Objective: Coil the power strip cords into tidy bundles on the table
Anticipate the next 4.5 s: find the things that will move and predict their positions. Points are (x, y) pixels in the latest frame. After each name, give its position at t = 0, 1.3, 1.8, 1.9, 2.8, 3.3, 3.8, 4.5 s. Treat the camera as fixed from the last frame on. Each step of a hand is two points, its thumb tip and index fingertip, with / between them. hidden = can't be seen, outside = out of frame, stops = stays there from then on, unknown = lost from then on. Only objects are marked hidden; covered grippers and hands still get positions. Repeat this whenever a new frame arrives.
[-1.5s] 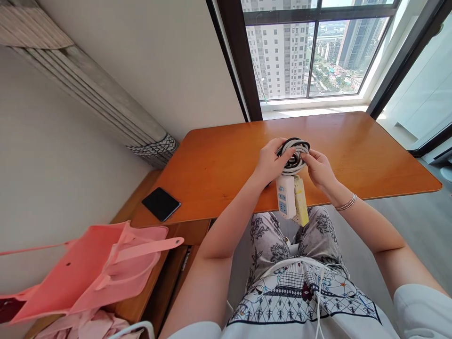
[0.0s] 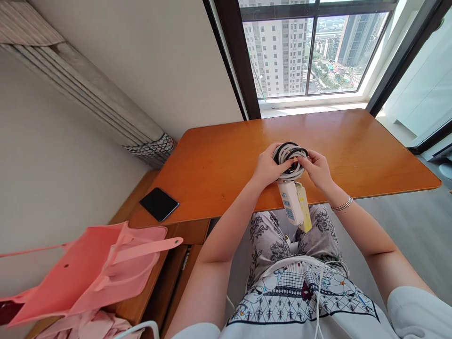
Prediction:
bundle of white and yellow power strips with cords: (292, 182) (293, 181) (295, 182) (295, 182) (296, 180) (295, 180) (299, 177) (305, 159)
left hand: (294, 160)/(288, 149) (291, 152)/(284, 149) (291, 156)/(287, 150) (291, 156)/(287, 151) (291, 153)/(288, 146) (298, 154)/(289, 153) (283, 150)/(283, 145) (290, 171)/(299, 171)
right hand: (294, 157)/(296, 159) (303, 167)/(299, 164) (291, 175)/(299, 156) (292, 174)/(299, 155) (297, 178)/(299, 148) (295, 161)/(294, 152) (302, 147)/(303, 150) (323, 134)/(317, 136)

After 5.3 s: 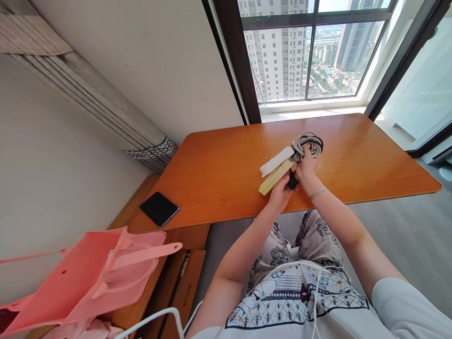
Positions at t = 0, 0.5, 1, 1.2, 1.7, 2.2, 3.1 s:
bundle of white and yellow power strips with cords: (292, 160) (291, 157) (292, 163) (285, 172) (282, 177) (282, 177) (279, 179)
left hand: (290, 177)/(291, 170) (302, 172)/(298, 168) (296, 161)/(287, 154) (296, 160)/(285, 144) (294, 159)/(284, 150) (291, 159)/(287, 147) (285, 168)/(279, 154)
right hand: (304, 144)/(306, 145) (295, 152)/(300, 151) (299, 154)/(295, 152) (301, 154)/(293, 152) (291, 161)/(294, 150) (290, 161)/(295, 152) (283, 166)/(288, 158)

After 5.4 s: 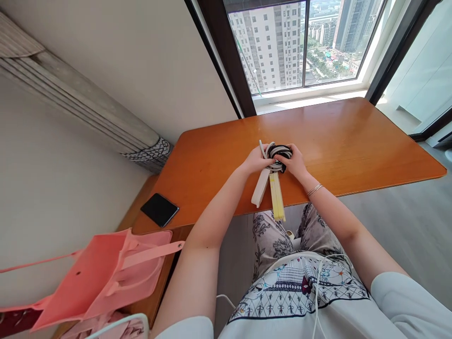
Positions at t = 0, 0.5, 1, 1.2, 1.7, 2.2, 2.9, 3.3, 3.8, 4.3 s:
bundle of white and yellow power strips with cords: (273, 174) (272, 174) (269, 175) (271, 173) (274, 165) (263, 155) (192, 154) (188, 156) (187, 162) (187, 162)
left hand: (277, 163)/(276, 152) (266, 154)/(268, 148) (266, 151)/(269, 148) (264, 147)/(268, 147) (275, 188)/(265, 159) (257, 177)/(252, 157) (196, 173)/(182, 160) (210, 172)/(193, 156) (275, 165)/(272, 158) (271, 165)/(270, 160)
right hand: (273, 156)/(281, 151) (276, 156)/(283, 139) (273, 161)/(269, 154) (276, 155)/(274, 152) (282, 146)/(284, 147) (284, 149)/(288, 145) (280, 154)/(282, 152) stops

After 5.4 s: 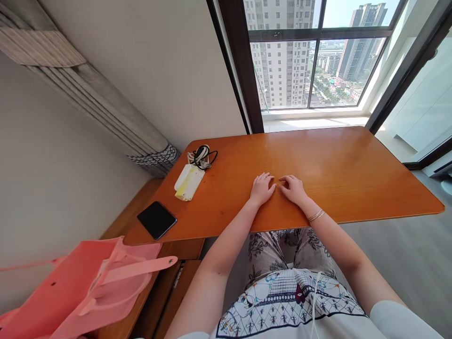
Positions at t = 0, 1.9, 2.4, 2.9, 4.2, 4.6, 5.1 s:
bundle of white and yellow power strips with cords: (194, 172) (194, 172) (194, 172) (194, 172) (197, 169) (207, 163) (278, 167)
left hand: (274, 184)/(274, 178) (276, 188)/(275, 180) (276, 188)/(275, 181) (275, 188)/(275, 180) (202, 176)/(188, 174) (208, 173)/(195, 168) (264, 179)/(262, 162)

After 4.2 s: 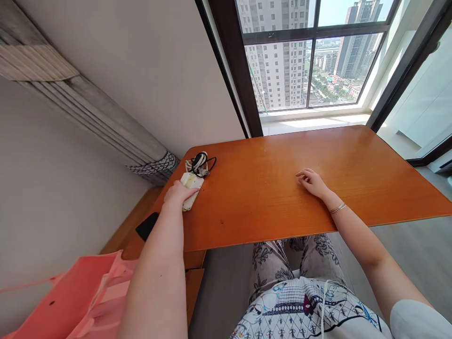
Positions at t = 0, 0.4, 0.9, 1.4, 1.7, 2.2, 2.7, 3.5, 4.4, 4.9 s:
bundle of white and yellow power strips with cords: (195, 177) (205, 171) (278, 171) (284, 172) (280, 173) (278, 175) stops
left hand: (201, 184)/(187, 182) (207, 180)/(194, 176) (264, 184)/(261, 166) (269, 183)/(270, 166) (277, 182)/(278, 164) (279, 172)/(283, 172) (275, 171)/(278, 173) (282, 175)/(278, 178) (271, 169)/(266, 173) (282, 186)/(283, 183)
right hand: (300, 179)/(295, 178) (300, 179)/(296, 177) (301, 177)/(306, 159) (297, 179)/(299, 164) (299, 176)/(297, 164) (296, 177)/(295, 171) (294, 183)/(296, 175) (296, 176)/(297, 177) (300, 172)/(300, 166) (298, 180)/(296, 168)

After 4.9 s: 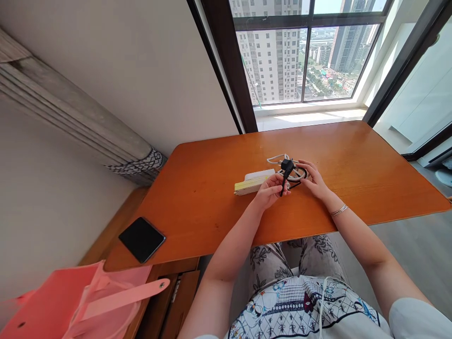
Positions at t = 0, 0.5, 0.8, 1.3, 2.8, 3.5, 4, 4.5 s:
left hand: (282, 186)/(282, 182) (301, 198)/(304, 196) (290, 186)/(295, 180) (291, 188)/(294, 179) (285, 186)/(287, 178) (269, 178)/(268, 172) (258, 175)/(260, 170) (267, 177)/(271, 176)
right hand: (297, 179)/(295, 166) (299, 171)/(303, 170) (308, 163)/(308, 171) (311, 160)/(310, 170) (310, 170)/(310, 167) (327, 159)/(329, 159) (330, 159)/(332, 155) (316, 165)/(313, 164)

